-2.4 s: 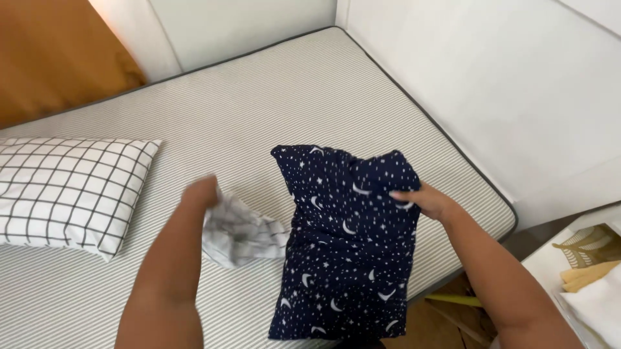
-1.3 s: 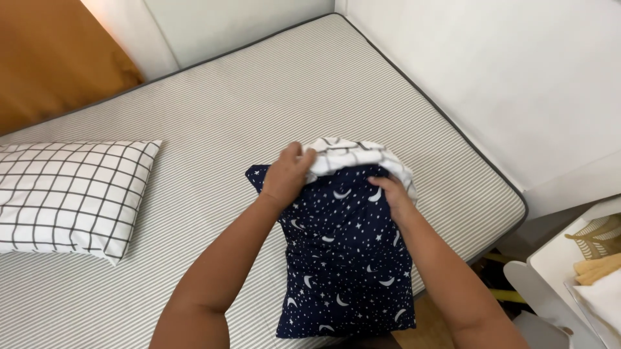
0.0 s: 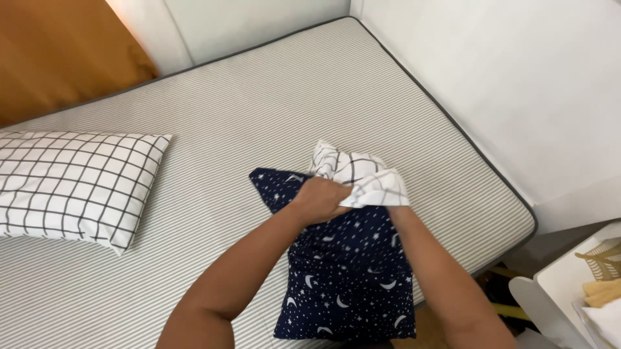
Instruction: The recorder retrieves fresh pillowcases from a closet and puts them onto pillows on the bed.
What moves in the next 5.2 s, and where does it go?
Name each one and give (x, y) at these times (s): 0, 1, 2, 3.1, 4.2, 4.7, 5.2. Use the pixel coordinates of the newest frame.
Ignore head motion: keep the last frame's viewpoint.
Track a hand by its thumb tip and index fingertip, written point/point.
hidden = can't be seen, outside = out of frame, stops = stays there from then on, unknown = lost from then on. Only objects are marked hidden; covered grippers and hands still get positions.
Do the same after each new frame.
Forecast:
navy moon-and-star pillow: (344, 257) (358, 251) (351, 262) (359, 253) (352, 260) (353, 268) (352, 270)
white grid-pattern pillowcase: (361, 176) (339, 152) (302, 165) (376, 162) (343, 166) stops
left hand: (354, 206)/(349, 193) (276, 160)/(261, 177) (332, 159)/(326, 158) (298, 177)/(304, 176) (373, 178)/(375, 154) (363, 190)/(362, 179) (357, 212)/(357, 170)
right hand: (374, 168)/(365, 162) (422, 178)/(403, 172) (374, 210)/(358, 185) (435, 166)/(421, 167) (386, 174)/(381, 160) (377, 169)/(374, 161) (366, 175)/(361, 168)

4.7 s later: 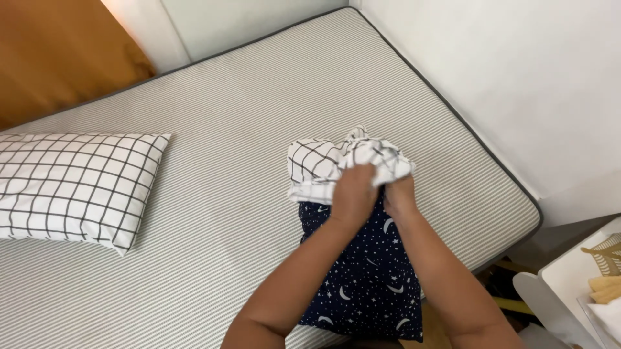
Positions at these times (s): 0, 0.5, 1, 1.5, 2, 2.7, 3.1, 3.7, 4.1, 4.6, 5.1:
navy moon-and-star pillow: (361, 262) (360, 264) (357, 267) (359, 266) (362, 269) (391, 232) (401, 227) (403, 225) (374, 227) (371, 261) (372, 270)
white grid-pattern pillowcase: (349, 165) (354, 162) (344, 170) (356, 160) (354, 166) (382, 133) (337, 160) (326, 162) (317, 146) (317, 171) (310, 179)
left hand: (371, 184)/(370, 173) (365, 206)/(365, 163) (368, 192)/(362, 167) (362, 191)/(357, 162) (374, 204)/(385, 189) (316, 208)/(311, 192) (324, 224)/(321, 215) (331, 208)/(333, 203) (330, 209)/(316, 196) (337, 213)/(330, 197) (344, 247)/(340, 220)
right hand: (385, 162)/(382, 154) (374, 168)/(369, 161) (358, 195)/(357, 184) (369, 182)/(371, 172) (379, 179)/(376, 173) (412, 143)/(410, 146) (382, 191)/(392, 178) (362, 206)/(357, 190) (385, 155)/(376, 148) (392, 189)/(390, 180) (356, 249)/(372, 205)

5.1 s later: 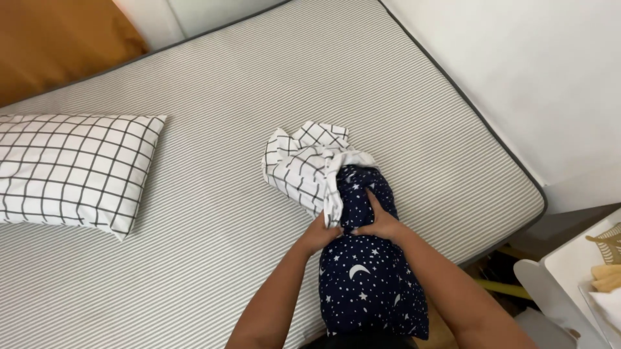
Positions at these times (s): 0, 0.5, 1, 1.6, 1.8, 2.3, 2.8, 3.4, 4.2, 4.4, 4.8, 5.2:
navy moon-and-star pillow: (369, 254) (364, 246) (356, 260) (345, 270) (348, 266) (344, 269) (365, 241) (383, 228) (360, 229) (355, 228) (364, 200) (383, 199)
white grid-pattern pillowcase: (309, 165) (301, 164) (288, 179) (291, 185) (295, 182) (289, 183) (331, 136) (358, 124) (328, 136) (331, 137) (368, 99) (370, 109)
left hand: (342, 232)/(338, 206) (325, 169)/(297, 159) (340, 211)/(344, 194) (337, 198)/(330, 202) (339, 216)/(340, 209) (335, 212)/(336, 203) (340, 159)/(323, 139) (362, 175)/(361, 128) (337, 172)/(337, 148) (345, 182)/(364, 147) (308, 139)/(311, 126) (364, 149)/(365, 139)
right hand: (354, 234)/(370, 192) (357, 196)/(342, 172) (347, 196)/(336, 190) (338, 222)/(326, 211) (346, 224)/(339, 217) (350, 211)/(368, 209) (351, 191)/(347, 174) (369, 156)/(367, 137) (360, 217)/(380, 177) (365, 189)/(366, 174) (399, 154)/(398, 138) (417, 150)/(434, 125)

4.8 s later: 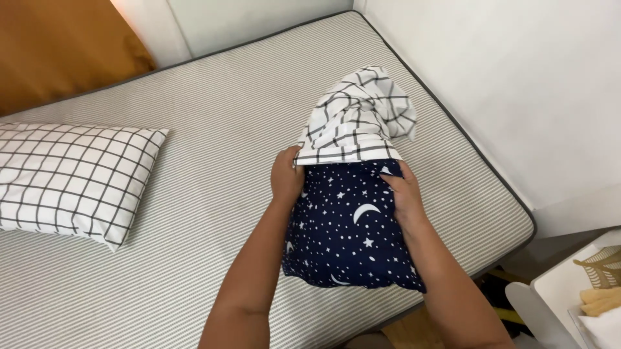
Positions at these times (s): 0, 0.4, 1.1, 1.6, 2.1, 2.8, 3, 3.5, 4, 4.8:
navy moon-and-star pillow: (349, 218) (369, 217) (368, 215) (375, 222) (345, 254) (351, 246) (356, 228) (362, 201) (352, 262) (347, 255)
white grid-pattern pillowcase: (354, 121) (357, 130) (336, 147) (340, 126) (331, 165) (332, 162) (327, 155) (323, 133) (327, 171) (314, 167)
left hand: (297, 158)/(299, 146) (351, 169)/(352, 159) (307, 203)/(297, 193) (290, 179)/(300, 180) (320, 186)/(313, 176) (328, 197)/(328, 175) (297, 206)/(292, 191) (332, 173)/(326, 160) (351, 227)/(361, 213) (352, 218)/(344, 209)
right hand: (383, 174)/(383, 159) (402, 170)/(419, 147) (391, 159)/(387, 145) (434, 160)/(426, 157) (395, 206)/(401, 212) (354, 233)/(362, 222) (376, 197)/(380, 180) (385, 167)/(389, 156) (329, 194)/(328, 177) (346, 221)/(357, 203)

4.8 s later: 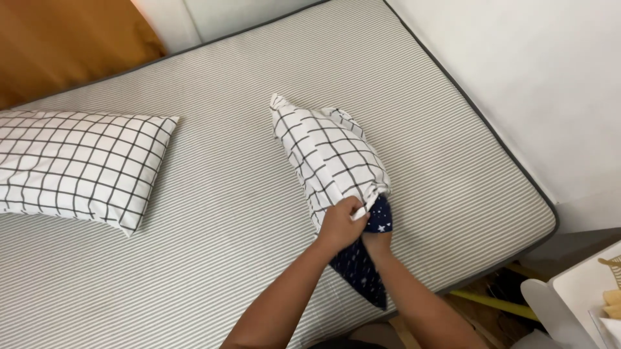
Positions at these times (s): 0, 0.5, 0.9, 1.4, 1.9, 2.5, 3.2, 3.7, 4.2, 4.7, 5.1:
navy moon-and-star pillow: (361, 252) (397, 132) (380, 156) (330, 194) (327, 175) (315, 173) (319, 163) (341, 179) (348, 181) (378, 185) (393, 89)
white grid-pattern pillowcase: (330, 163) (314, 121) (340, 96) (331, 131) (333, 122) (333, 128) (334, 152) (346, 172) (359, 176) (370, 190) (389, 150)
left hand: (368, 216)/(360, 206) (342, 180)/(332, 159) (346, 196)/(343, 175) (302, 218)/(296, 214) (323, 224)/(302, 201) (328, 199)/(287, 168) (306, 202)/(289, 166) (303, 214)/(308, 191) (315, 213)/(315, 182) (335, 221)/(334, 201) (302, 115)/(311, 115)
right hand: (360, 219)/(373, 200) (414, 103)/(449, 86) (353, 159)/(397, 139) (391, 199)/(396, 194) (368, 198)/(376, 181) (342, 186)/(344, 174) (401, 180)/(398, 175) (396, 207)/(394, 206) (401, 230)/(405, 210) (437, 208)/(466, 212) (517, 136)/(526, 121)

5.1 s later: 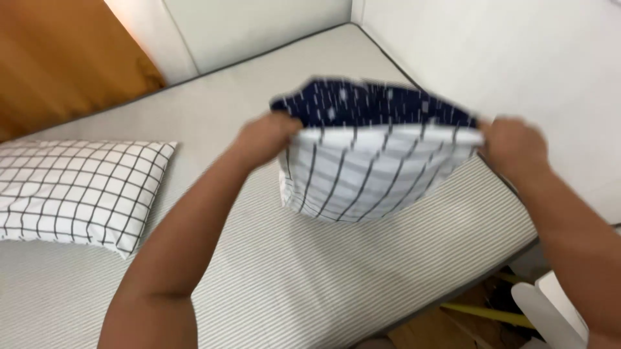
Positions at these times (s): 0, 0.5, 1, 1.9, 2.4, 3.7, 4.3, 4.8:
navy moon-and-star pillow: (369, 111) (365, 85) (299, 122) (239, 246) (249, 246) (265, 252) (282, 258) (281, 211)
white grid-pattern pillowcase: (369, 165) (380, 170) (353, 164) (324, 208) (334, 212) (357, 233) (347, 221) (357, 213)
left hand: (289, 135)/(297, 136) (277, 131)/(288, 116) (301, 200)/(310, 196) (259, 249)/(247, 266) (282, 246)/(284, 248) (285, 243)/(277, 253) (299, 240)/(303, 229) (321, 215)/(326, 203)
right hand: (481, 149)/(487, 136) (448, 83)/(448, 73) (344, 67)/(347, 53) (325, 209)/(349, 206) (333, 222)/(339, 224) (315, 209)/(316, 206) (335, 197)/(331, 181) (389, 160)/(389, 161)

